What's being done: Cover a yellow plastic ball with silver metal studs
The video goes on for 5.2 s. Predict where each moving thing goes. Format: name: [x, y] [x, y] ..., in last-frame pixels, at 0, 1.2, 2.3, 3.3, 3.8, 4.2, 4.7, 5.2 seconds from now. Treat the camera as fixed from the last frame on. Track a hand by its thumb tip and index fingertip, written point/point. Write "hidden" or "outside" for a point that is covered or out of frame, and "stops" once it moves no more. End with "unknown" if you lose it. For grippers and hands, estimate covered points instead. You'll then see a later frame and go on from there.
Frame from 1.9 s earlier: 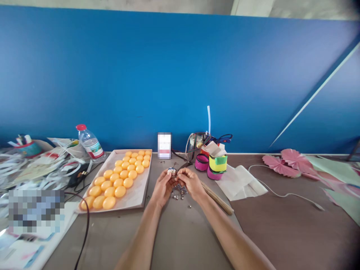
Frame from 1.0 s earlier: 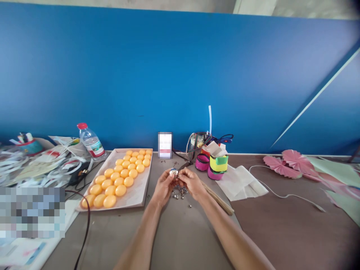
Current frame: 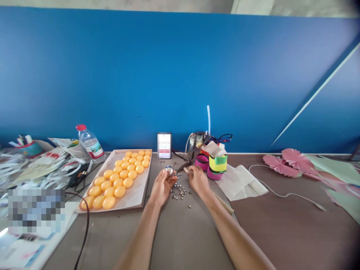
yellow ball with silver studs: [169, 172] [161, 174] [163, 176] [157, 175] [159, 173] stops
wooden-handled hammer: [207, 188] [188, 183] [189, 183] [183, 185] stops
left hand: [167, 170]/[170, 171] [154, 168]/[163, 173] [154, 169]/[165, 170] [152, 168]/[161, 174] [150, 168]/[160, 176] [151, 168]/[161, 168] [153, 168]/[162, 172] [152, 168]/[160, 174]
right hand: [190, 173]/[189, 172] [180, 176]/[181, 183] [182, 175]/[185, 183] [178, 177]/[181, 186] [178, 177]/[178, 185] [177, 179]/[176, 185] [177, 179]/[176, 184] [177, 177]/[176, 182]

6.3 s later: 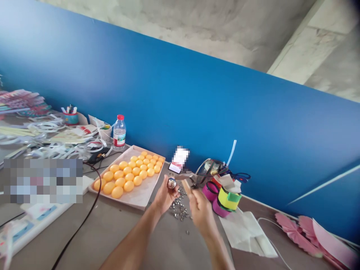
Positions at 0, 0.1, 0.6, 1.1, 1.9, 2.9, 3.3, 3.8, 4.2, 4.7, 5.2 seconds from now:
yellow ball with silver studs: [172, 183] [172, 185] [175, 184] [177, 186] [173, 181] [178, 185] [180, 185] [180, 187] [182, 189] stops
wooden-handled hammer: [195, 202] [193, 206] [208, 210] [209, 213] [211, 217] stops
left hand: [168, 176]/[173, 186] [168, 176]/[173, 186] [179, 185]/[177, 180] [182, 191]/[179, 180] [169, 177]/[174, 182] [175, 183]/[177, 179] [177, 186]/[179, 178] [178, 186]/[180, 182] [179, 186]/[182, 185] stops
right hand: [192, 195]/[189, 201] [191, 194]/[188, 200] [201, 195]/[199, 193] [202, 201]/[201, 198] [185, 202]/[183, 196] [190, 194]/[189, 196] [191, 193]/[190, 194] [190, 194]/[190, 194] [187, 195]/[186, 195] stops

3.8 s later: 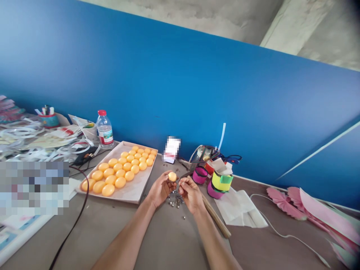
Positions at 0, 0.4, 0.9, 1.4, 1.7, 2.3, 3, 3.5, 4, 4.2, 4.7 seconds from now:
left hand: [170, 176]/[172, 172] [171, 176]/[174, 175] [172, 176]/[175, 177] [172, 177]/[175, 177] [173, 177]/[175, 177] [173, 177]/[175, 177] [174, 178]/[174, 178] [174, 177]/[175, 178] [170, 174]/[172, 177] stops
right hand: [182, 183]/[183, 182] [179, 183]/[179, 184] [179, 183]/[178, 184] [179, 183]/[178, 183] [179, 183]/[178, 184] [178, 183]/[178, 183] [179, 183]/[180, 185] [181, 181]/[181, 184] [179, 191]/[176, 189] [179, 191]/[176, 190] [182, 183]/[180, 184]

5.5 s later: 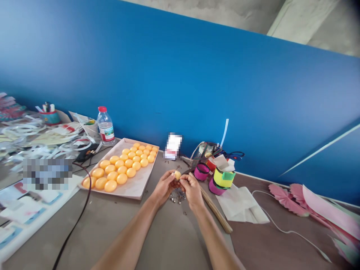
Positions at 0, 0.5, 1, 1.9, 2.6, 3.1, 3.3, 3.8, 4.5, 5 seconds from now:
right hand: [181, 179]/[181, 180] [181, 180]/[180, 181] [181, 180]/[180, 181] [184, 179]/[182, 178] [179, 187]/[177, 185] [180, 186]/[175, 185] [182, 181]/[180, 180] [181, 179]/[180, 178] [181, 180]/[180, 179] [181, 179]/[181, 181]

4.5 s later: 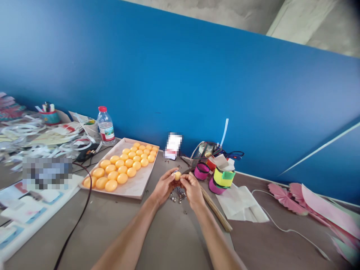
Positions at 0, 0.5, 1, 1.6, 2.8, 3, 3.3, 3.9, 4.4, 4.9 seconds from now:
left hand: [176, 175]/[178, 169] [178, 176]/[179, 171] [171, 171]/[176, 169] [169, 169]/[174, 170] [178, 176]/[173, 165] [177, 176]/[173, 165] [175, 174]/[174, 166] [178, 177]/[178, 172] [179, 178]/[180, 172] [181, 179]/[181, 173]
right hand: [182, 179]/[180, 178] [181, 178]/[182, 181] [184, 178]/[183, 178] [181, 185]/[179, 188] [184, 175]/[184, 178] [183, 178]/[184, 177] [183, 178]/[184, 176] [184, 177]/[185, 178] stops

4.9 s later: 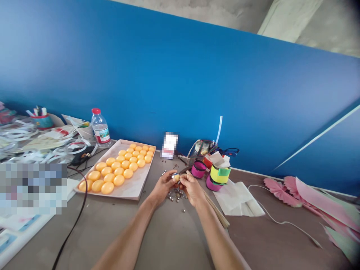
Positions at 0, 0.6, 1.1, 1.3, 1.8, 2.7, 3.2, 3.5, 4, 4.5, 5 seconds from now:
yellow ball with silver studs: [175, 178] [174, 174] [170, 171] [170, 172] [169, 172] [170, 172] [170, 173] [172, 174] [175, 177] stops
left hand: [177, 179]/[178, 173] [174, 175]/[174, 170] [169, 171]/[172, 169] [168, 171]/[171, 170] [167, 170]/[171, 172] [169, 173]/[170, 164] [169, 174]/[170, 164] [172, 175]/[173, 167] [175, 178]/[177, 169] stops
right hand: [179, 178]/[181, 180] [181, 175]/[182, 177] [177, 186]/[176, 185] [175, 186]/[174, 186] [178, 187]/[174, 186] [178, 181]/[177, 184] [178, 183]/[177, 182] [180, 178]/[181, 176] [181, 176]/[181, 177] [180, 178]/[183, 179] [182, 176]/[185, 178]

